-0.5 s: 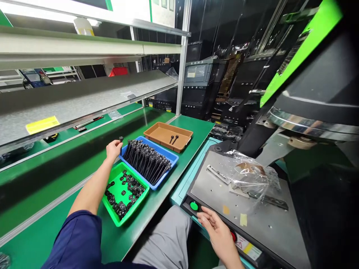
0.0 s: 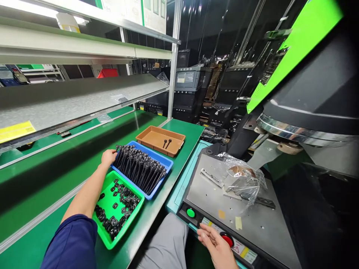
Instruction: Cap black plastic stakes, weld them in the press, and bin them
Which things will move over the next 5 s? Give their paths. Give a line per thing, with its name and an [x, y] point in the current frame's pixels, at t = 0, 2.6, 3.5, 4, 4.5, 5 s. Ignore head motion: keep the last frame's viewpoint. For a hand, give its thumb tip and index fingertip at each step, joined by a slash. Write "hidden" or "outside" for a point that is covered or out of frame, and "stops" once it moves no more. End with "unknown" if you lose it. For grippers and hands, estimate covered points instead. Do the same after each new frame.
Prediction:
black plastic stake: hidden hidden [260, 256] [256, 248] [248, 234] [220, 202]
small black plastic cap: hidden [229, 255] [260, 250] [258, 244] [252, 230] [226, 186]
left hand: [117, 153]/[117, 152] [226, 255]/[222, 245] [253, 253]/[249, 243] [252, 249]/[256, 244] [238, 219]/[237, 203] [236, 174]/[232, 165]

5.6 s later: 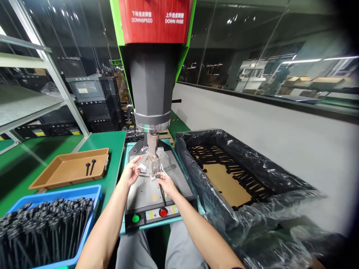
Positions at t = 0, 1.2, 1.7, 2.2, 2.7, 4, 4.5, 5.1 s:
black plastic stake: [162, 193] [156, 158] [154, 158] [155, 159] [153, 164] stops
small black plastic cap: [158, 177] hidden hidden [153, 157] stops
clear plastic film: [151, 164] [145, 161] [144, 162] [146, 160] [150, 151] [155, 158] stops
left hand: [139, 167]/[141, 157] [140, 164]/[138, 154] [140, 165]/[138, 155] [140, 165]/[139, 155] [139, 159]/[137, 146] [145, 157]/[142, 151] [145, 157]/[139, 151] [142, 158]/[137, 155]
right hand: [157, 178]/[157, 173] [152, 159]/[153, 153] [152, 157]/[153, 155] [155, 160]/[156, 154] unknown

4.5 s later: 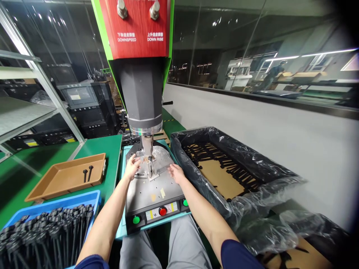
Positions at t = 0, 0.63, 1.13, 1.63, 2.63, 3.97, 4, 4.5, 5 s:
left hand: [141, 159]/[136, 154] [139, 161]/[134, 158] [143, 165]/[139, 159] [143, 164]/[139, 160] [147, 163]/[143, 155] [128, 206]/[120, 201] [130, 208]/[121, 203] [133, 219]/[125, 209] unknown
right hand: [170, 164]/[171, 164] [171, 168]/[174, 165] [174, 169]/[177, 165] [176, 169]/[178, 164] [153, 167]/[151, 155] [187, 194]/[190, 184] [187, 196]/[191, 185] [188, 203]/[191, 190] [188, 202]/[191, 189]

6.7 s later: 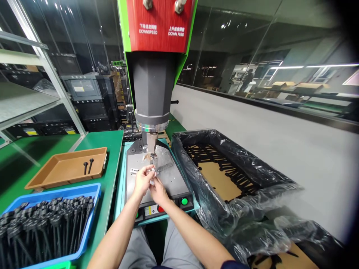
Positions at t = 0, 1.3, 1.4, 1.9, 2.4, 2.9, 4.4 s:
black plastic stake: [151, 164] [152, 181] [152, 189] [152, 216] [150, 202] [141, 215] outside
small black plastic cap: hidden hidden hidden [150, 198] [151, 195] [142, 206] outside
left hand: [155, 171]/[153, 166] [139, 164]/[136, 158] [138, 166]/[135, 160] [132, 177]/[126, 170] [147, 210]/[146, 206] [142, 228]/[142, 228] outside
right hand: [152, 185]/[149, 175] [155, 164]/[156, 164] [154, 171]/[155, 170] [146, 199]/[148, 198] [148, 197]/[149, 194] [143, 208]/[143, 200] [130, 224]/[131, 220]

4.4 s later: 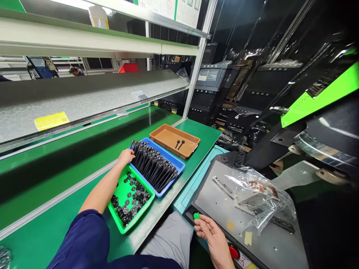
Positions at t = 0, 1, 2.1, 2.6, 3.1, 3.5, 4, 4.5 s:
small black plastic cap: hidden hidden hidden hidden hidden [256, 223] [278, 260] [272, 259]
right hand: [201, 219]/[199, 215] [223, 246]/[219, 241] unknown

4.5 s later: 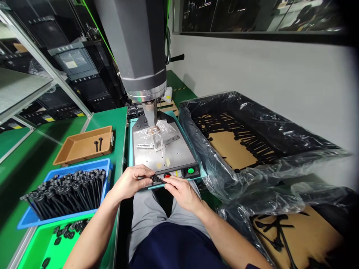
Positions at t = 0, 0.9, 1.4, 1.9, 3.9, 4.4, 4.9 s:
black plastic stake: [162, 181] [170, 186] [156, 170] [168, 147] [155, 138] stops
small black plastic cap: [154, 178] [161, 174] [150, 158] hidden [154, 130] stops
clear plastic film: [157, 137] [157, 137] [157, 137] [152, 137] [153, 125] [153, 129] [153, 136]
left hand: [152, 181]/[156, 177] [160, 177]/[161, 169] [142, 145]/[137, 141] [138, 144]/[127, 136] [138, 130]/[136, 126] [141, 132]/[139, 128] [139, 133]/[137, 129]
right hand: [167, 184]/[160, 182] [164, 174]/[161, 176] [150, 156]/[148, 160] [165, 145]/[168, 140] unknown

